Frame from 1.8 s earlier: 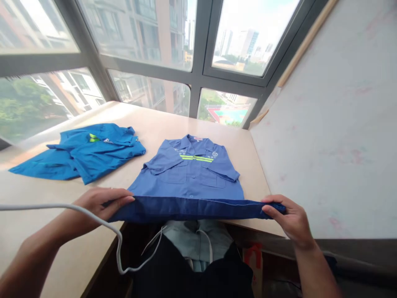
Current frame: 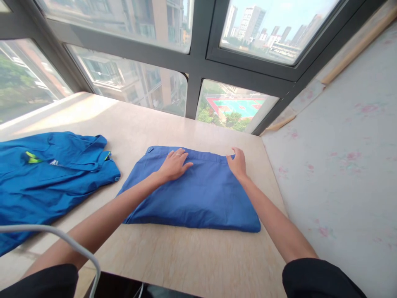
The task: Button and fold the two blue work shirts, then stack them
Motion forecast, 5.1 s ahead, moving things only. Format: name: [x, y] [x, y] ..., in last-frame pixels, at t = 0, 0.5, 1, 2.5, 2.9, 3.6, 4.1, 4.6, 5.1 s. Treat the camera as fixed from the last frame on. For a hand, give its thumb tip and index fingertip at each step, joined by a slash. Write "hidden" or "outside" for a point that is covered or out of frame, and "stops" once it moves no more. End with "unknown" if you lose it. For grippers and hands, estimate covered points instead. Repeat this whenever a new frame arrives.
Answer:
periwinkle blue work shirt: [192, 190] [192, 190] [192, 190] [192, 190] [192, 190] [197, 205] [209, 202] [205, 207] [166, 209]
left hand: [191, 162]/[188, 155] [196, 169]/[194, 157] [152, 168]/[150, 157] [134, 216]/[127, 199] [81, 253]/[76, 252] [121, 222]/[115, 215] [139, 217]/[144, 200] [178, 245]/[187, 222] [93, 246]/[102, 213]
right hand: [226, 154]/[228, 149] [199, 166]/[202, 157] [211, 168]/[212, 158] [225, 219]/[228, 202] [227, 235]/[231, 215] [192, 232]/[193, 209] [144, 176]/[153, 169] [171, 169]/[175, 169] [136, 153]/[144, 153]

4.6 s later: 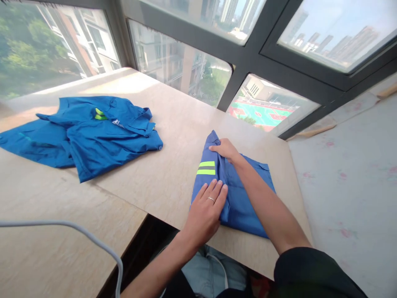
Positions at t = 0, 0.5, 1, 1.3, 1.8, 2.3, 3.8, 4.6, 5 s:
periwinkle blue work shirt: [231, 189] [212, 178] [212, 176] [212, 177] [212, 176] [215, 177] stops
left hand: [218, 206]/[230, 189] [194, 173]/[190, 156] [246, 213]/[247, 197] [241, 222]/[243, 200] [239, 211]/[241, 207] [211, 212]/[222, 191] [210, 172]/[206, 157] [213, 165]/[209, 151] [212, 165]/[208, 151]
right hand: [208, 148]/[212, 149] [193, 124]/[199, 126] [228, 154]/[230, 152] [227, 158]/[227, 157] [225, 151]/[228, 150] [224, 154]/[230, 143] [215, 188]/[220, 172] [242, 218]/[234, 216] [247, 222]/[243, 221]

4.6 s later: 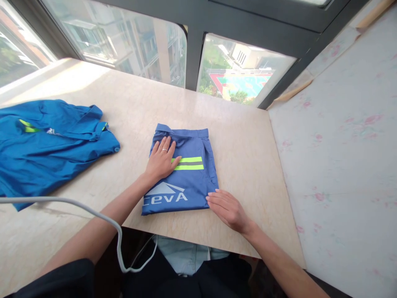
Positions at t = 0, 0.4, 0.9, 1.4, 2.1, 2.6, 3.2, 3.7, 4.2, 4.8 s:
right hand: [212, 206]/[204, 207] [218, 209]/[211, 210] [215, 208]/[211, 211] [215, 207]/[211, 207] [218, 208]/[217, 209] [227, 196]/[223, 191] [177, 139]/[180, 129] [180, 138]/[192, 142] [191, 144]/[191, 142] [197, 139]/[200, 139]

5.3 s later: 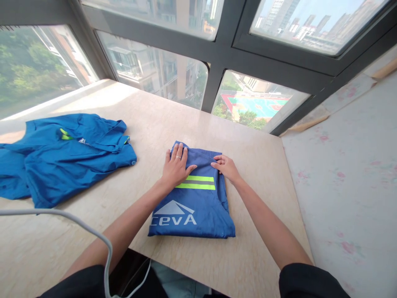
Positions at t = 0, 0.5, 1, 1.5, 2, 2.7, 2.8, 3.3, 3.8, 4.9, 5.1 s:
periwinkle blue work shirt: [194, 192] [194, 192] [194, 192] [194, 192] [200, 194] [266, 226] [273, 226] [280, 231] stops
bright teal-blue work shirt: [67, 156] [67, 156] [67, 156] [67, 156] [67, 156] [67, 156] [67, 156] [67, 156] [67, 156] [164, 177] [188, 183]
left hand: [194, 165]/[186, 149] [191, 168]/[186, 152] [196, 163]/[194, 149] [194, 162]/[191, 149] [176, 183]/[174, 177] [246, 208]/[238, 196] [249, 206]/[239, 190] [276, 267]/[272, 233] [225, 220]/[230, 207] [199, 193]/[200, 189] [207, 199]/[208, 191]
right hand: [210, 163]/[213, 159] [194, 167]/[194, 153] [193, 169]/[197, 156] [203, 170]/[209, 157] [220, 182]/[226, 171] [284, 219]/[287, 202] [279, 225]/[284, 208] [277, 231]/[280, 216] [277, 234]/[280, 218] [235, 229]/[236, 202] [215, 223]/[221, 191]

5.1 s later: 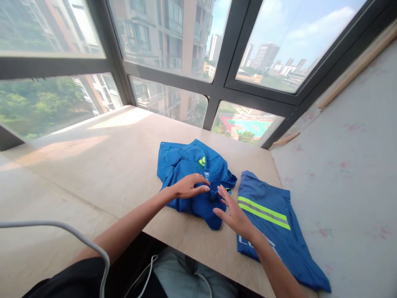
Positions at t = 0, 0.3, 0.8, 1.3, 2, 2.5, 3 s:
bright teal-blue work shirt: [194, 178] [194, 178] [197, 180] [197, 180] [178, 184] [157, 185] [160, 195]
left hand: [208, 189]/[209, 186] [207, 199]/[212, 175] [221, 192]/[219, 164] [200, 178]/[201, 178] [145, 164]/[143, 161] [98, 162]/[99, 156] [106, 207]/[111, 197]
right hand: [215, 209]/[219, 185] [220, 201]/[216, 182] [231, 178]/[230, 179] [228, 176]/[226, 167] [220, 185]/[214, 174] [223, 180]/[219, 168] [217, 181]/[211, 178]

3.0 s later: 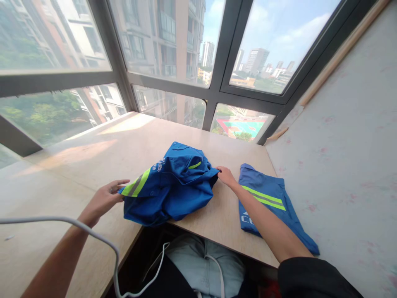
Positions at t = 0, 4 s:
bright teal-blue work shirt: [171, 186] [163, 180]
left hand: [130, 192]/[131, 187] [147, 158]/[132, 143]
right hand: [219, 173]/[213, 171] [213, 169]/[211, 158]

